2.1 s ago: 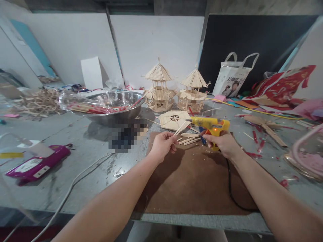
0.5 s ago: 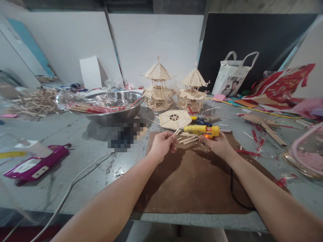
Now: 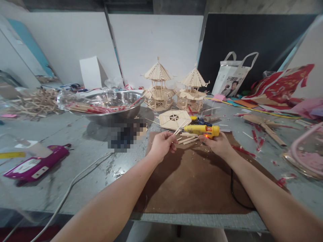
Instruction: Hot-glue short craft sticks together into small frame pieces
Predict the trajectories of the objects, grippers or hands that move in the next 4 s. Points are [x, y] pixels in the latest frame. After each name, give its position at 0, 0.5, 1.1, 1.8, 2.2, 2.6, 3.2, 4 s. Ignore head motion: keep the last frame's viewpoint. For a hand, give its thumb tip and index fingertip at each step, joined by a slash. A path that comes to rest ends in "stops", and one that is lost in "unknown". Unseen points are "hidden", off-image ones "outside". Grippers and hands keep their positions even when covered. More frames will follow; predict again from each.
yellow hot glue gun: [205, 130] [206, 129] [202, 133] [207, 128] [210, 126] [211, 130] [212, 134] [206, 129]
small bundle of craft sticks: [179, 129] [179, 129] [178, 130] [180, 130] [180, 129] [181, 128] [183, 129] [191, 137]
left hand: [177, 136]/[175, 138] [177, 135]/[175, 138] [178, 135]/[176, 138] [177, 135]/[175, 138] [177, 135]/[175, 138] [177, 136]/[176, 138] [178, 137]/[177, 138] [185, 144]/[182, 145]
right hand: [199, 137]/[199, 135] [201, 136]/[200, 134] [196, 141]/[193, 135] [202, 134]/[201, 131] [203, 132]/[205, 134] unknown

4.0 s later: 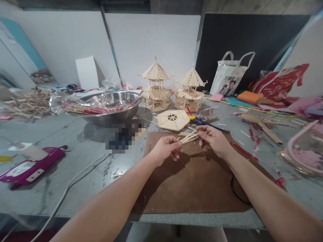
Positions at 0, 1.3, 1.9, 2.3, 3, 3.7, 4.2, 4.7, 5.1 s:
left hand: [183, 144]/[181, 145] [182, 142]/[179, 143] [181, 142]/[179, 142] [181, 142]/[179, 142] [182, 142]/[180, 142] [182, 142]/[180, 142] [182, 142]/[180, 142] [179, 137]/[179, 141] [179, 138]/[179, 141]
right hand: [199, 132]/[197, 129] [198, 135]/[196, 133] [197, 134]/[197, 135] [196, 135]/[196, 136] [195, 135]/[196, 136] [195, 136]/[195, 136] [195, 135]/[196, 137] [196, 134]/[196, 135] [199, 132]/[195, 132]

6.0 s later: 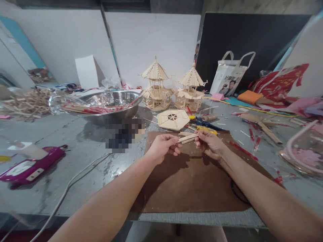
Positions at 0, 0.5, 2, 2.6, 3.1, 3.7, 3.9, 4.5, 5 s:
small bundle of craft sticks: [188, 138] [188, 137] [185, 136] [182, 145] [181, 149] [182, 149] [181, 149] [181, 143] [183, 135]
left hand: [180, 139]/[179, 141] [179, 139]/[179, 140] [176, 134]/[177, 135] [178, 138]/[177, 141] [182, 139]/[181, 142] [184, 140]/[182, 144] [185, 140]/[182, 144] [176, 134]/[175, 137] [173, 133]/[173, 134]
right hand: [198, 134]/[196, 133] [201, 131]/[196, 131] [195, 136]/[193, 136] [188, 150]/[185, 149] [182, 156]/[180, 156] [182, 156]/[182, 157] [182, 157]/[182, 157] [185, 151]/[181, 148] [192, 140]/[190, 134]

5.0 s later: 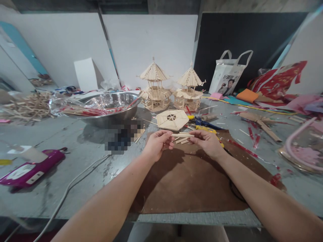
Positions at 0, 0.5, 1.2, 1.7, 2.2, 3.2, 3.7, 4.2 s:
small bundle of craft sticks: [182, 135] [182, 135] [183, 136] [183, 136] [183, 135] [183, 138] [184, 138] [177, 132]
left hand: [172, 133]/[172, 135] [174, 133]/[176, 132] [178, 139]/[179, 136] [178, 139]/[179, 136] [177, 139]/[179, 136] [176, 140]/[178, 138] [177, 140]/[179, 140] [171, 136]/[171, 135]
right hand: [191, 140]/[189, 134] [192, 137]/[190, 133] [192, 137]/[189, 134] [192, 137]/[189, 135] [192, 136]/[189, 136] [192, 139]/[187, 135] [192, 140]/[188, 136] [208, 127]/[210, 131]

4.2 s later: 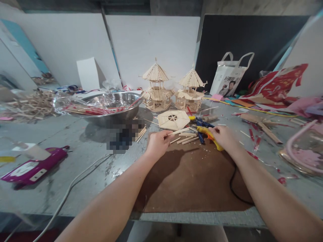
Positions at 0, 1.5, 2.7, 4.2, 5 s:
yellow hot glue gun: [210, 134] [202, 131] [201, 130] [206, 126] [209, 124]
right hand: [209, 128]/[212, 132] [195, 139]/[194, 133] [195, 140]/[195, 135] [200, 135]/[200, 129] [201, 133]/[202, 130]

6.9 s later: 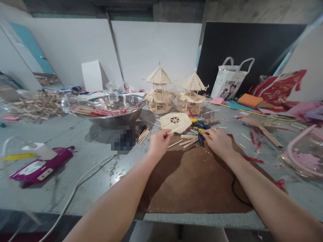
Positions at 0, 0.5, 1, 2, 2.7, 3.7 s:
yellow hot glue gun: [207, 134] [214, 139] stops
small bundle of craft sticks: [173, 132] [171, 129] [173, 129] [184, 132] [185, 134] [179, 135]
short craft stick: [175, 144] [172, 146] [186, 139] [185, 135] [187, 135] [181, 136]
left hand: [172, 134]/[172, 133] [170, 132]/[170, 130] [172, 133]/[171, 131] [174, 140]/[179, 134] [178, 140]/[180, 136] [182, 138]/[183, 136]
right hand: [204, 134]/[204, 135] [174, 144]/[173, 144] [188, 134]/[187, 135] [190, 133]/[188, 132] [190, 134]/[190, 132] [186, 138]/[186, 136]

